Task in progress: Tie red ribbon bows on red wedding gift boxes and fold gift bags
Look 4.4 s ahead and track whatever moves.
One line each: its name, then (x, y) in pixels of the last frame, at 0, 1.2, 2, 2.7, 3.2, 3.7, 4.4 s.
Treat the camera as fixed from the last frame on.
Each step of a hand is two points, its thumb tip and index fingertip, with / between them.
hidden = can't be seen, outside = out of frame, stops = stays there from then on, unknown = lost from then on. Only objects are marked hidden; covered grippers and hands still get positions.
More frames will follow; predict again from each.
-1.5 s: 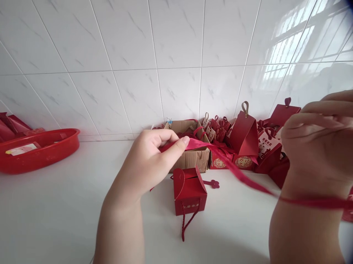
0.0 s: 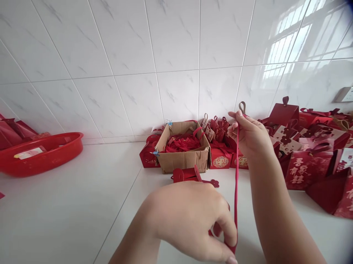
red gift box with cord handle: (186, 177) (189, 194) (190, 194) (189, 194) (187, 192) (191, 192) (192, 189)
red satin ribbon: (237, 187) (237, 191) (235, 189) (234, 189) (222, 185) (209, 165) (209, 185)
left hand: outside/(227, 263) (197, 181)/(191, 173) (192, 177)/(190, 178) (191, 175)/(187, 179) (188, 151)/(185, 157) (186, 186)/(181, 177) (174, 172)/(176, 167)
right hand: (235, 111)/(231, 114) (211, 166)/(222, 175) (204, 170)/(214, 176) (202, 173)/(212, 176) (194, 165)/(196, 167) (246, 112)/(242, 117) (186, 165)/(200, 166)

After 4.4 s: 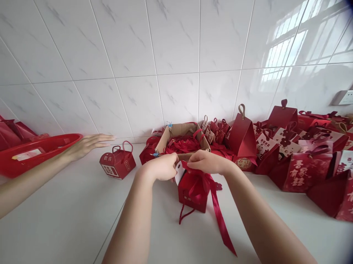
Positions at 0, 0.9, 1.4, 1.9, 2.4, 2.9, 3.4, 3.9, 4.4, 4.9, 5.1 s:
red gift box with cord handle: (193, 191) (194, 191) (196, 191) (194, 193) (194, 193) (194, 193) (194, 193) (194, 193) (194, 193) (198, 201) (197, 201)
red satin ribbon: (211, 187) (213, 185) (212, 189) (201, 177) (193, 173) (192, 174) (191, 174) (191, 175) (191, 153) (198, 149) (204, 152)
left hand: (176, 174)/(177, 169) (182, 171)/(178, 174) (183, 164)/(176, 171) (166, 122)/(168, 136) (148, 118)/(150, 130) (142, 112)/(142, 131) (150, 113)/(160, 122) (158, 115)/(178, 115) (179, 125)/(191, 116) (199, 143)/(202, 145) (197, 139)/(200, 139)
right hand: (187, 166)/(201, 168) (186, 170)/(190, 176) (193, 171)/(201, 174) (213, 181)/(210, 178) (209, 174)/(209, 170) (211, 168)/(209, 164) (210, 143)/(202, 139) (210, 127)/(213, 138) (194, 134)/(187, 139) (200, 132)/(195, 136) (205, 129)/(201, 133)

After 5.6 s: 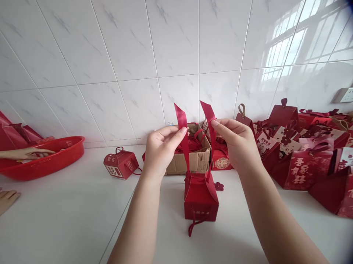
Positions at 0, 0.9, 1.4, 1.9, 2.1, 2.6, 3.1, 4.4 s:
left hand: (188, 128)/(189, 133) (186, 129)/(184, 139) (185, 128)/(184, 137) (191, 130)/(191, 135) (188, 128)/(189, 135) (186, 127)/(187, 134) (189, 128)/(189, 132) (187, 127)/(187, 135)
right hand: (213, 123)/(211, 126) (216, 125)/(216, 124) (216, 125)/(216, 124) (219, 124)/(219, 124) (218, 126)/(219, 126) (219, 125)/(220, 123) (222, 123)/(225, 121) (225, 119)/(228, 118)

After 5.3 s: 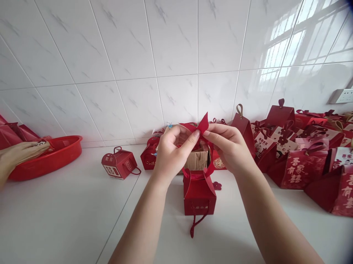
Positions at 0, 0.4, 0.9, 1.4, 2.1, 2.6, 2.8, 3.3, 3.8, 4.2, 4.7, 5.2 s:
red satin ribbon: (200, 133) (201, 136) (195, 149) (193, 148) (200, 151) (200, 180) (200, 181) (200, 182) (199, 184) (198, 184) (198, 186) (202, 185)
left hand: (201, 131)/(199, 138) (201, 134)/(194, 136) (191, 139)/(194, 149) (192, 133)/(188, 153) (177, 158)/(175, 142) (137, 198)/(142, 202) (159, 185)/(158, 195) (191, 183)/(186, 175) (193, 183)/(186, 184) (190, 181)/(177, 193) (189, 185)/(176, 193) (191, 184)/(181, 195)
right hand: (203, 132)/(198, 135) (202, 130)/(197, 133) (205, 145)/(202, 149) (205, 143)/(199, 145) (230, 147)/(233, 155) (261, 186)/(261, 187) (242, 173)/(238, 169) (209, 171)/(213, 184) (207, 176)/(218, 191) (208, 176)/(222, 188) (210, 179)/(221, 194) (216, 183)/(213, 186)

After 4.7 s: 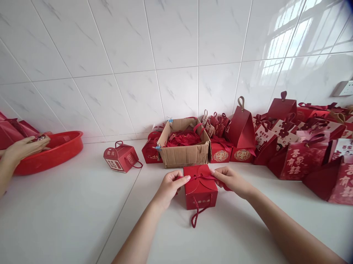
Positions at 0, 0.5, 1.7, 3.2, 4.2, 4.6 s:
red gift box with cord handle: (200, 188) (202, 188) (208, 191) stops
red satin ribbon: (199, 177) (203, 176) (205, 177) (208, 171) stops
left hand: (190, 176)/(177, 184) (192, 176)/(182, 186) (196, 177)/(187, 197) (207, 173)/(206, 176) (203, 173)/(205, 171) (204, 171)/(203, 172)
right hand: (210, 170)/(221, 184) (216, 173)/(214, 176) (210, 171)/(205, 166) (211, 172)/(218, 173) (209, 174)/(204, 174) (209, 174)/(203, 175)

